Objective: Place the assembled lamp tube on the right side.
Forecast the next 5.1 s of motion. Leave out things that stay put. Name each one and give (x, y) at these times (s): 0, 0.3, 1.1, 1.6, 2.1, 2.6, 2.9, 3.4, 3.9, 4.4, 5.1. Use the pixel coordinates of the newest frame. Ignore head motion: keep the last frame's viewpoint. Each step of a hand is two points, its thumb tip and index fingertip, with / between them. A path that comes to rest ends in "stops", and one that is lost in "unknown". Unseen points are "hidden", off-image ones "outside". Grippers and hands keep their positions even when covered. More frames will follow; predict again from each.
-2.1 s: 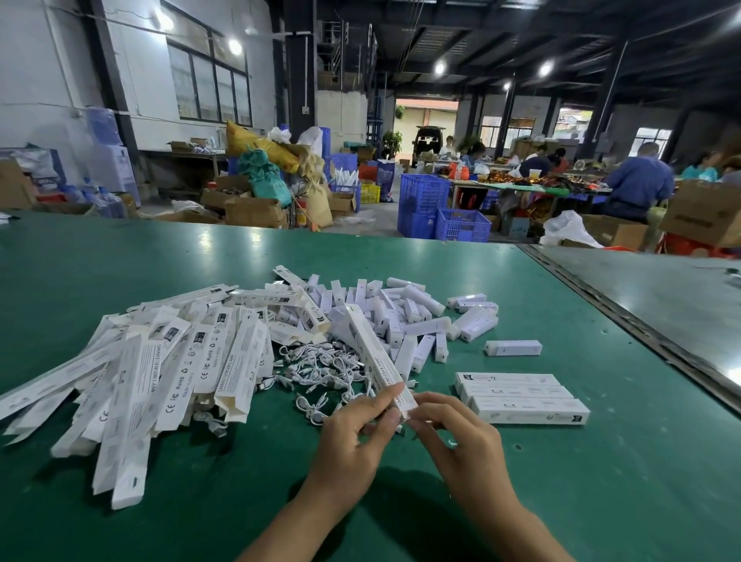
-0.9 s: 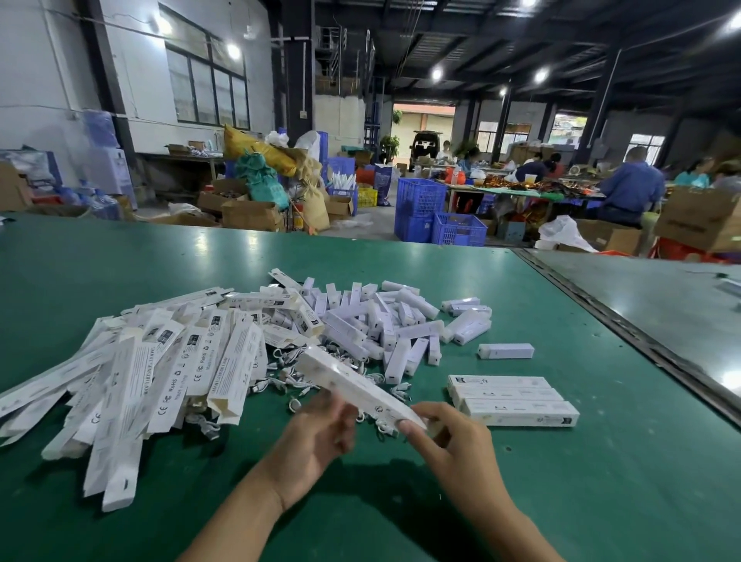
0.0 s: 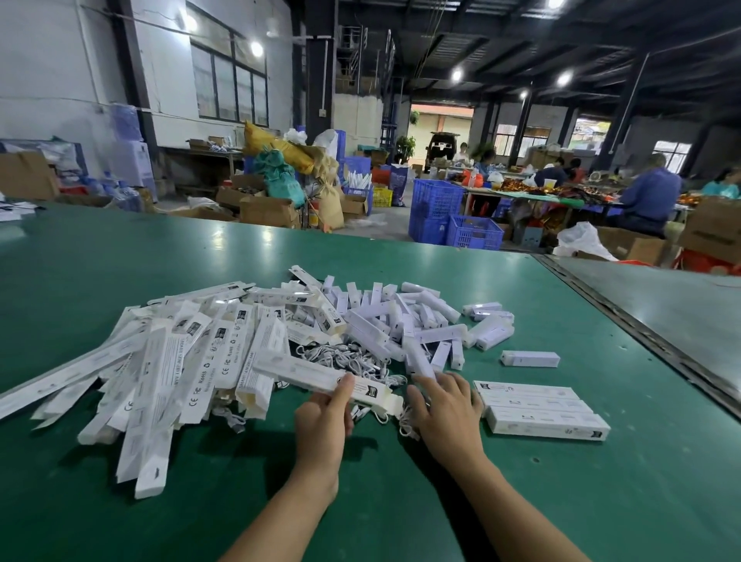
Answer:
long white printed carton: (328, 380) (320, 379) (311, 376) (320, 377) (332, 378) (348, 385) (357, 388) (340, 382) (332, 382) (326, 381) (337, 384)
short white lamp tube: (418, 360) (426, 379) (421, 402) (429, 397) (429, 400) (427, 404) hidden hidden hidden hidden hidden
coiled white cable: hidden hidden hidden hidden hidden hidden hidden (438, 420) (445, 426) (413, 460) (419, 449)
left hand: (349, 377)/(349, 409) (340, 374)/(348, 398) (337, 371)/(349, 392) (349, 374)/(361, 399) (364, 382)/(372, 408) (381, 390)/(383, 412) (389, 394)/(389, 414) (367, 383)/(375, 411) (361, 380)/(368, 410) (354, 377)/(362, 403) (363, 380)/(366, 414)
right hand: (412, 386)/(413, 374) (440, 404)/(437, 377) (444, 417)/(437, 411) (451, 415)/(444, 404) (450, 405)/(454, 383) (429, 413)/(439, 393) (438, 398)/(429, 386) (448, 393)/(448, 393) (431, 433)/(438, 417) (422, 450)/(413, 404) (409, 456)/(406, 415)

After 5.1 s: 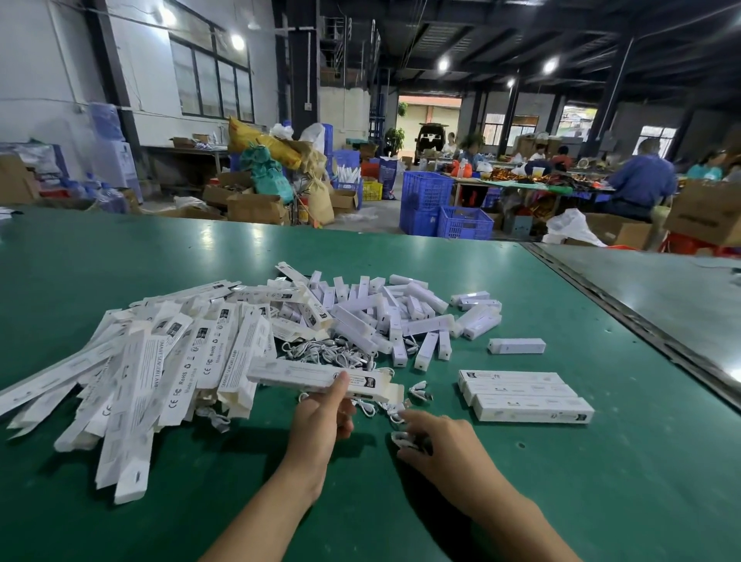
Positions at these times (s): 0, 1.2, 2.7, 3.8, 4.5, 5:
long white printed carton: (321, 379) (340, 382) (379, 372) (378, 375) (385, 384) (382, 385)
coiled white cable: (405, 440) (411, 415) hidden hidden hidden hidden
left hand: (347, 374)/(351, 408) (365, 386)/(367, 415) (381, 401)/(364, 367) (391, 411)/(385, 383) (386, 407)/(390, 388) (386, 410)/(390, 387)
right hand: (395, 448)/(392, 407) (403, 420)/(418, 384) (394, 425)/(410, 434) (397, 442)/(389, 407) (404, 417)/(404, 406) (406, 420)/(403, 414)

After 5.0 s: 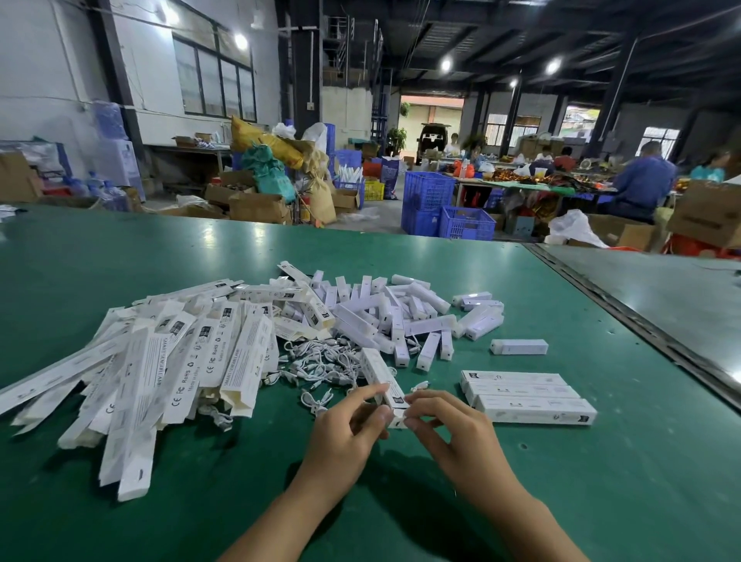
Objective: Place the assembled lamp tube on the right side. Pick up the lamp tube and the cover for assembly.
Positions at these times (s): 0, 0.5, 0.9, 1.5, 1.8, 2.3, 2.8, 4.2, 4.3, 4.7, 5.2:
long white printed carton: (384, 385) (389, 383) (400, 361) (539, 424) stops
long white printed carton: (248, 360) (248, 360) (248, 360) (248, 360) (248, 360) (251, 359) (270, 363) (408, 376) (419, 400) (407, 417) (393, 432)
left hand: (389, 410)/(392, 387) (402, 420)/(398, 396) (400, 412)/(405, 380) (350, 393)/(340, 367) (348, 394)/(338, 369) (290, 387)/(259, 370) (275, 384)/(229, 367) (376, 394)/(394, 386) (389, 404)/(410, 407) (390, 403)/(393, 426) (371, 387)/(381, 381)
right hand: (409, 420)/(406, 414) (405, 422)/(412, 410) (405, 400)/(381, 427) (479, 402)/(465, 410) (471, 412)/(457, 418) (478, 416)/(483, 421) (467, 416)/(473, 415) (426, 391)/(404, 391) (433, 386)/(400, 394) (404, 420)/(409, 391) (390, 424)/(369, 403)

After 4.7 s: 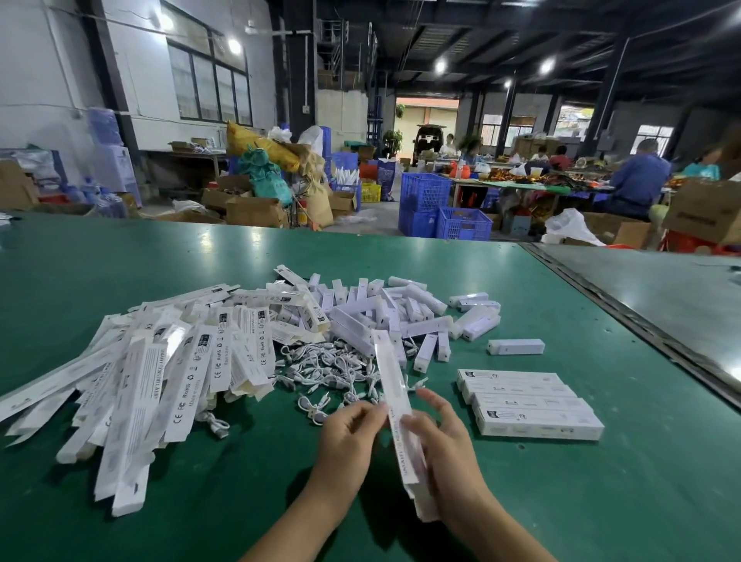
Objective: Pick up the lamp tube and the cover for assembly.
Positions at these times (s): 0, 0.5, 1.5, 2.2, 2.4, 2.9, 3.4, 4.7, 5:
long white printed carton: (402, 419) (387, 435) (388, 382) (379, 374) (379, 374) (376, 380) (372, 377) (363, 403) (330, 389)
left hand: (386, 405)/(389, 429) (366, 390)/(376, 384) (415, 438)/(384, 360) (392, 420)/(383, 377) (397, 423)/(388, 381) (375, 401)/(382, 381) (381, 403)/(383, 381) (392, 415)/(393, 396) (346, 383)/(344, 391)
right hand: (400, 422)/(405, 393) (384, 427)/(364, 406) (402, 415)/(407, 411) (400, 424)/(400, 407) (399, 425)/(405, 422) (387, 430)/(393, 410) (399, 422)/(396, 420) (387, 433)/(386, 403) (419, 388)/(417, 382)

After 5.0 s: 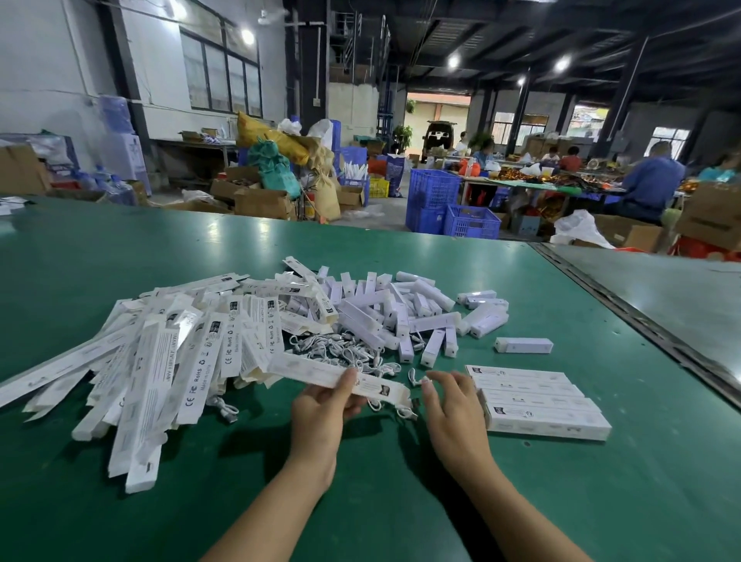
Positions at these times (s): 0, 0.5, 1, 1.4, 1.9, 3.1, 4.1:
long white printed carton: (340, 379) (331, 380) (324, 376) (312, 372) (308, 369) (311, 363) (331, 369)
short white lamp tube: (433, 348) (432, 345) (427, 351) (417, 368) (413, 375) (413, 382) (404, 382)
left hand: (355, 374)/(353, 382) (341, 373)/(341, 376) (335, 369)/(337, 375) (326, 364)/(327, 376) (321, 363)/(324, 372) (327, 361)/(331, 363) (347, 366)/(350, 372)
right hand: (427, 382)/(425, 376) (403, 368)/(415, 348) (422, 377)/(435, 353) (450, 380)/(447, 379) (447, 384)/(443, 384) (442, 378)/(436, 383) (415, 385)/(404, 394)

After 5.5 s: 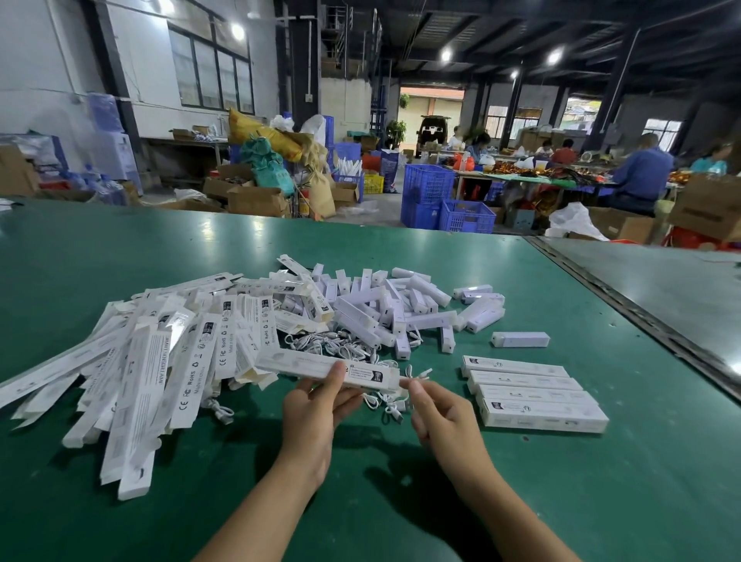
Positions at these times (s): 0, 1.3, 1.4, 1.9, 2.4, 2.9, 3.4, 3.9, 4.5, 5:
long white printed carton: (329, 369) (308, 370) (308, 370) (309, 371) (310, 370) (325, 369) (332, 372) (335, 372) (352, 372) (367, 368)
coiled white cable: (395, 404) (412, 412) (415, 412) (419, 417) (414, 415) (409, 391) (405, 395) (404, 388) hidden hidden
left hand: (341, 364)/(346, 368) (320, 362)/(323, 371) (319, 362)/(322, 372) (322, 363)/(323, 372) (324, 364)/(325, 373) (340, 369)/(340, 368) (345, 372)/(348, 370) (350, 372)/(355, 370) (359, 376)/(313, 335) (400, 407)/(394, 361)
right hand: (417, 383)/(396, 388) (414, 420)/(406, 406) (412, 421)/(408, 400) (411, 418)/(418, 398) (396, 420)/(403, 418) (404, 402)/(410, 377) (399, 408)/(402, 394) (405, 400)/(404, 392) (393, 417)/(394, 406) (401, 402)/(413, 402)

